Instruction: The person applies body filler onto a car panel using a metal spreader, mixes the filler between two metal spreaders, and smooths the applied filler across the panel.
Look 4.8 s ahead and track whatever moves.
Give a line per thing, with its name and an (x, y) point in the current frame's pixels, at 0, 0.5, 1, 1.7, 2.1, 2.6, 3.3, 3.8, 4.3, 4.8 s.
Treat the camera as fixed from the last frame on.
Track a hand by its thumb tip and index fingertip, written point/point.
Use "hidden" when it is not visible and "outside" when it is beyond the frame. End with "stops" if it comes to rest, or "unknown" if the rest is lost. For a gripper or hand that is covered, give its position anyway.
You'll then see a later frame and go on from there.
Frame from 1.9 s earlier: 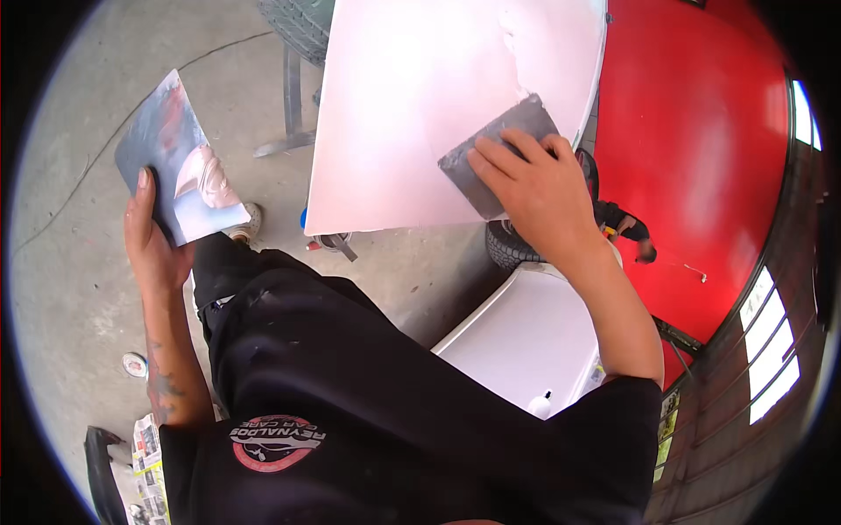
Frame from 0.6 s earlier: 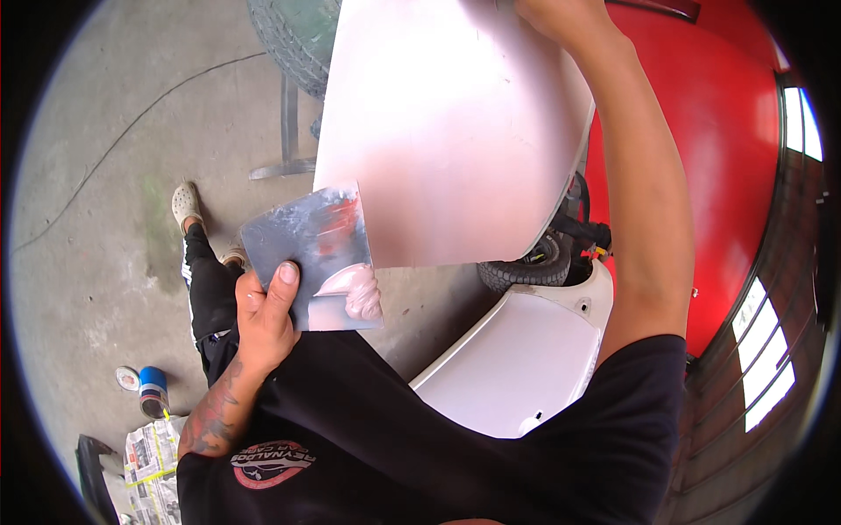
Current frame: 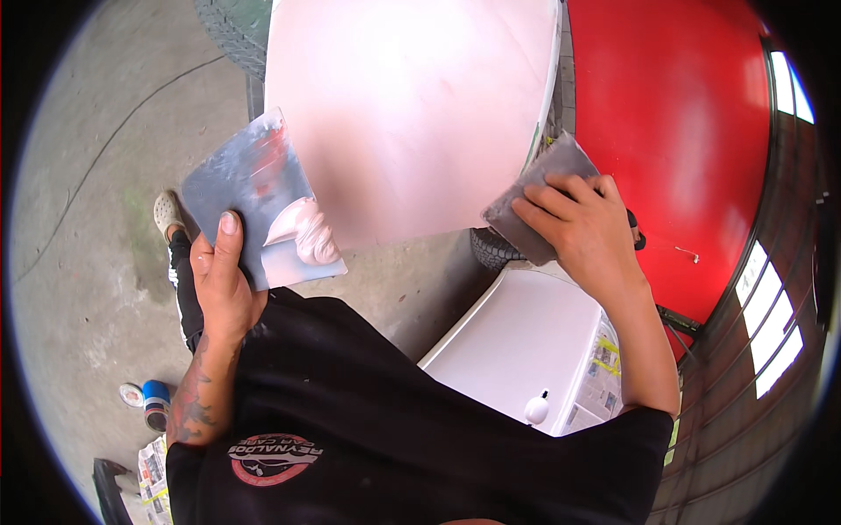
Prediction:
metal spreader with red stain: (263, 205) (404, 238) (268, 231) (259, 226) (277, 285) (195, 275) (209, 257) (201, 248) (67, 103) hidden
dark gray metal spreader: (541, 198) (499, 286) outside (575, 198) (435, 295) (460, 263) (487, 229) (255, 333) (313, 264) (411, 207)
left hand: (227, 218)/(251, 192) (354, 217)/(402, 207) (228, 243)/(256, 223) (219, 231)/(249, 204) (225, 300)/(265, 251) (165, 305)/(185, 272) (168, 283)/(191, 249) (175, 245)/(203, 233) unknown
right hand: (556, 224)/(533, 206) (487, 296)/(505, 262) outside (589, 216)/(575, 188) (446, 305)/(409, 293) outside (488, 247)/(474, 233) (247, 340)/(236, 316) (302, 265)/(335, 245) (384, 226)/(426, 214)

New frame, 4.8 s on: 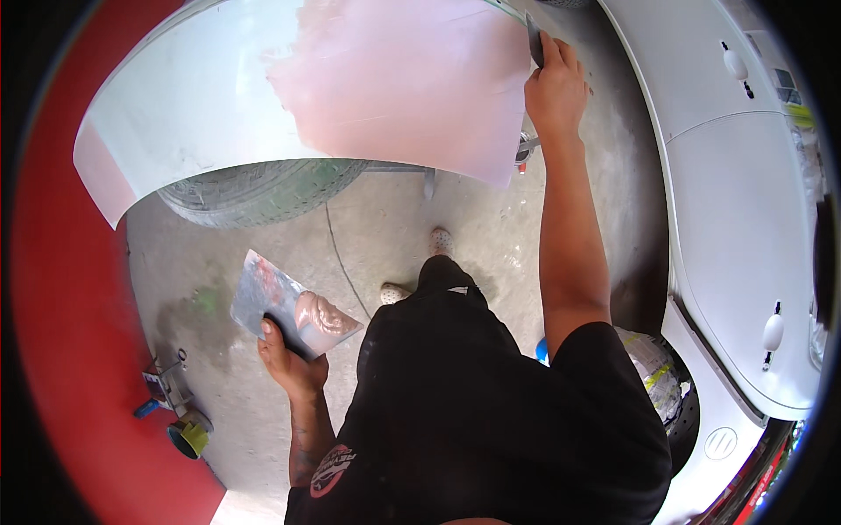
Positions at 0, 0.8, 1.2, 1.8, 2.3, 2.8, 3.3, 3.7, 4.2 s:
metal spreader with red stain: (289, 307) (285, 308) (291, 307) (309, 305) (302, 307) (309, 307) (304, 323) (254, 350) (181, 316)
dark gray metal spreader: (535, 42) (428, 138) (373, 298) (405, 290) (533, 49) (504, 194) (371, 328) (276, 324) (193, 359)
left hand: (258, 321)/(281, 296) (258, 325)/(274, 298) (264, 321)/(283, 296) (293, 320)/(301, 302) (281, 330)/(292, 304) (285, 323)/(295, 301) (283, 338)/(295, 312) (238, 369)/(260, 358) (178, 338)/(190, 313)
right hand: (544, 67)/(544, 34) (426, 154)/(415, 134) (381, 318)/(349, 284) (407, 323)/(385, 288) (554, 75)/(536, 45) (500, 208)/(489, 191) (392, 341)/(345, 324) (310, 328)/(270, 341) (223, 378)/(179, 375)

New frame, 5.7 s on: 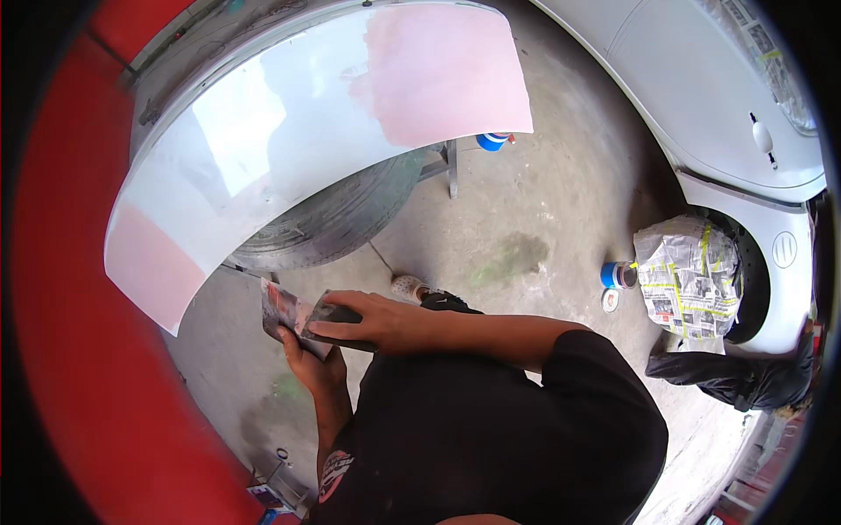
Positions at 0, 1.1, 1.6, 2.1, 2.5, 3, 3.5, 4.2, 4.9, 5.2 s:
metal spreader with red stain: (292, 319) (248, 354) (237, 371) (275, 389) (238, 433) (263, 475) outside outside outside outside
dark gray metal spreader: (342, 324) (280, 263) (301, 329) (259, 345) (200, 407) (210, 435) (253, 492) outside outside outside
left hand: (279, 332)/(295, 308) (241, 378)/(244, 362) (243, 378)/(252, 368) (280, 388)/(280, 384) (244, 435)/(245, 433) (279, 486)/(273, 484) outside outside outside outside
right hand: (362, 345)/(318, 332) (295, 274)/(282, 266) (311, 322)/(304, 323) (270, 328)/(269, 341) (217, 388)/(221, 398) (209, 430)/(210, 441) (253, 490)/(256, 492) outside outside outside

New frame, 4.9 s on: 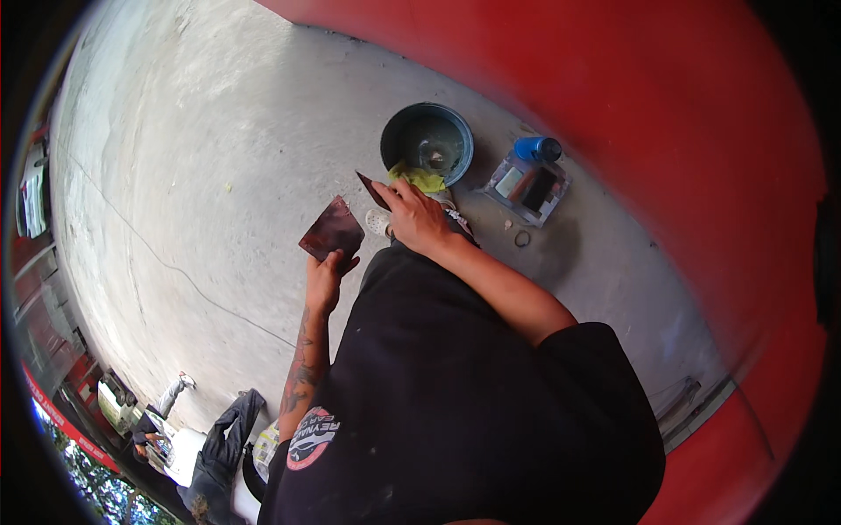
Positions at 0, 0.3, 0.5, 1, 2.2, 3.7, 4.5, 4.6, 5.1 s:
metal spreader with red stain: (332, 231) (342, 205) (336, 230) (289, 288) (426, 463) (461, 512) (427, 524) outside outside
dark gray metal spreader: (376, 192) (340, 243) (350, 207) (313, 331) (367, 451) (450, 524) outside outside outside
left hand: (340, 249)/(341, 230) (353, 240)/(354, 230) (349, 241)/(345, 222) (323, 301)/(308, 288) (433, 455)/(422, 462) (456, 519)/(445, 516) outside outside outside
right hand: (395, 211)/(377, 188) (368, 244)/(335, 227) (375, 214)/(342, 192) (324, 317)/(289, 327) (372, 449)/(371, 451) (443, 518)/outside outside outside outside

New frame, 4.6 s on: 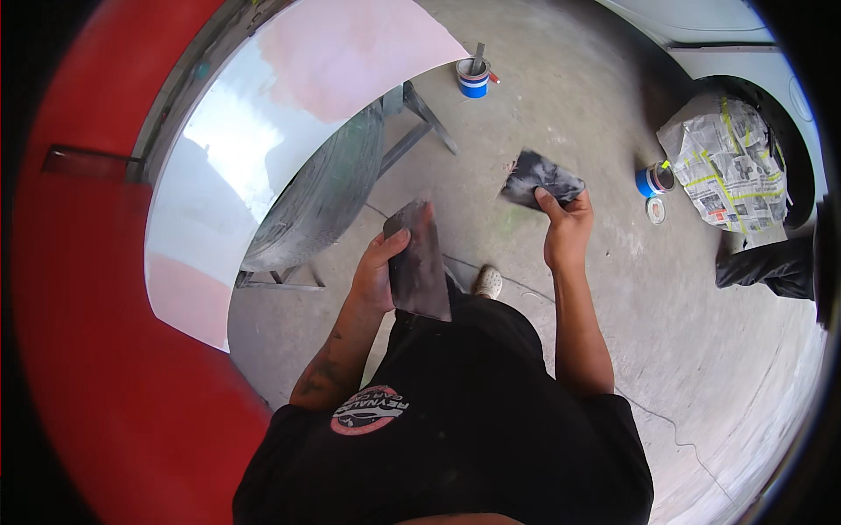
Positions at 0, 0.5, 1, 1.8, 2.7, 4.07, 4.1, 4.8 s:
metal spreader with red stain: (418, 262) (435, 162) (379, 125) (433, 81) (447, 145) (403, 275) (402, 276) (420, 310)
dark gray metal spreader: (540, 182) (469, 172) (475, 90) (468, 160) (506, 91) outside outside (503, 81)
left hand: (406, 232)/(429, 213) (418, 139)/(434, 138) (354, 113)/(355, 99) (418, 76)/(413, 75) (456, 161)/(448, 150) (414, 280)/(411, 283) (414, 281)/(411, 285) (427, 310)/(420, 311)
right hand: (537, 190)/(542, 173) (458, 143)/(439, 133) (474, 92)/(469, 84) (489, 161)/(461, 146) (520, 102)/(507, 91) outside outside (513, 82)/(503, 73)

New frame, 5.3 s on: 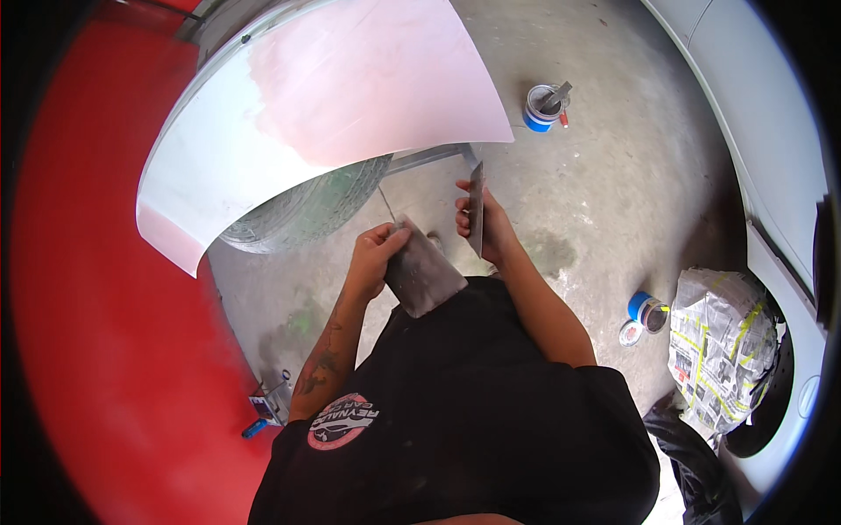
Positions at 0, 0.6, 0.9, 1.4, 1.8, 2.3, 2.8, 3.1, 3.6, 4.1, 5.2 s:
metal spreader with red stain: (420, 269) (393, 241) (386, 261) (353, 302) (329, 313) (333, 291) (349, 316) (354, 315) (352, 310) (349, 303) (352, 309)
dark gray metal spreader: (477, 209) (457, 226) (469, 220) (490, 79) (521, 153) (502, 160) (472, 88) (467, 85) (459, 73) (464, 74) (447, 38)
left hand: (403, 233)/(408, 236) (359, 206)/(375, 208) (358, 241)/(370, 240) (330, 299)/(339, 298) (316, 309)/(315, 314) (315, 279)/(316, 291) (333, 307)/(328, 324) (339, 314)/(335, 311) (337, 300)/(335, 315) stops
right hand: (480, 186)/(460, 185) (456, 213)/(456, 206) (474, 215)/(473, 204) (507, 75)/(508, 65) (536, 149)/(537, 140) (514, 157)/(510, 149) (488, 86)/(487, 78) (485, 80)/(483, 75) (477, 70)/(473, 63) (474, 70)/(475, 63) (460, 36)/(464, 30)

